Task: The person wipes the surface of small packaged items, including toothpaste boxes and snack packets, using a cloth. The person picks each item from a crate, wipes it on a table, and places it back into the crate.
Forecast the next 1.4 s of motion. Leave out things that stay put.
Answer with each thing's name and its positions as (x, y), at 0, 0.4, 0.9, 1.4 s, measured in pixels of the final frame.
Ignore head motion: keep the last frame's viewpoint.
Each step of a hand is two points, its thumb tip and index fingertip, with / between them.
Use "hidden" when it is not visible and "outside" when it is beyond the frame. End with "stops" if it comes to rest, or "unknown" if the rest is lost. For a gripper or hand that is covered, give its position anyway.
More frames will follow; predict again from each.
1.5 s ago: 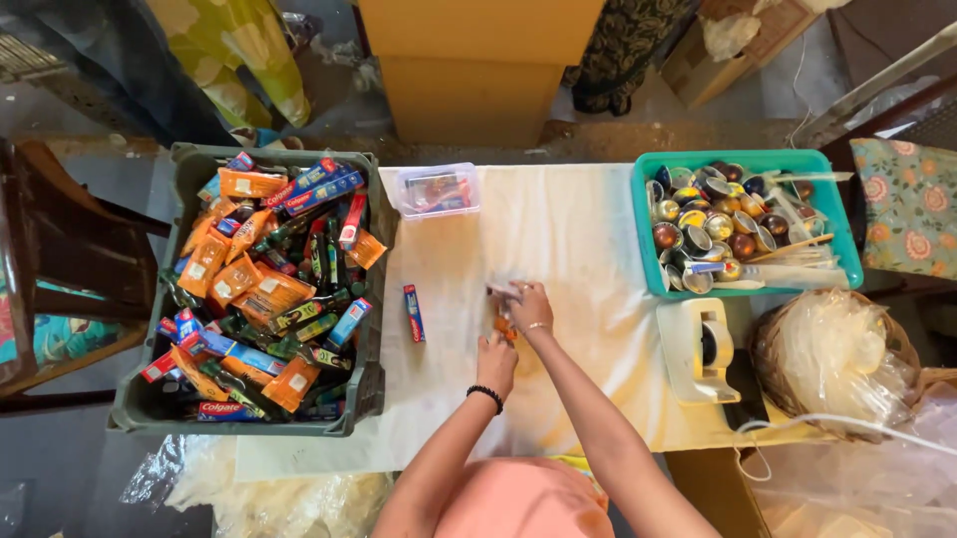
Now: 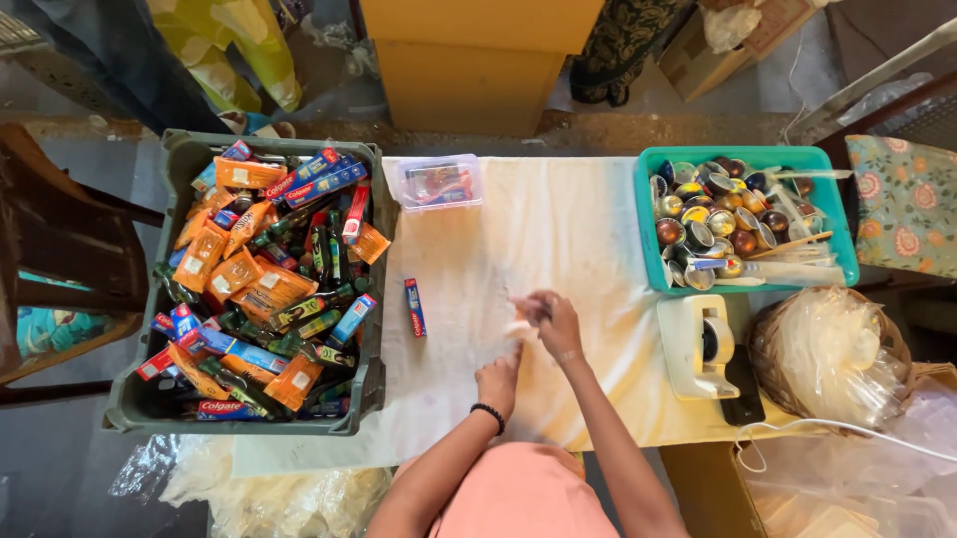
orange snack packet: (516, 338) (530, 330) (528, 336) (522, 367)
small pale wiping cloth: (525, 309) (547, 363) (530, 304) (549, 392)
right hand: (540, 312)/(529, 299) (558, 372)/(552, 357) (533, 309)/(536, 301) (557, 401)/(552, 388)

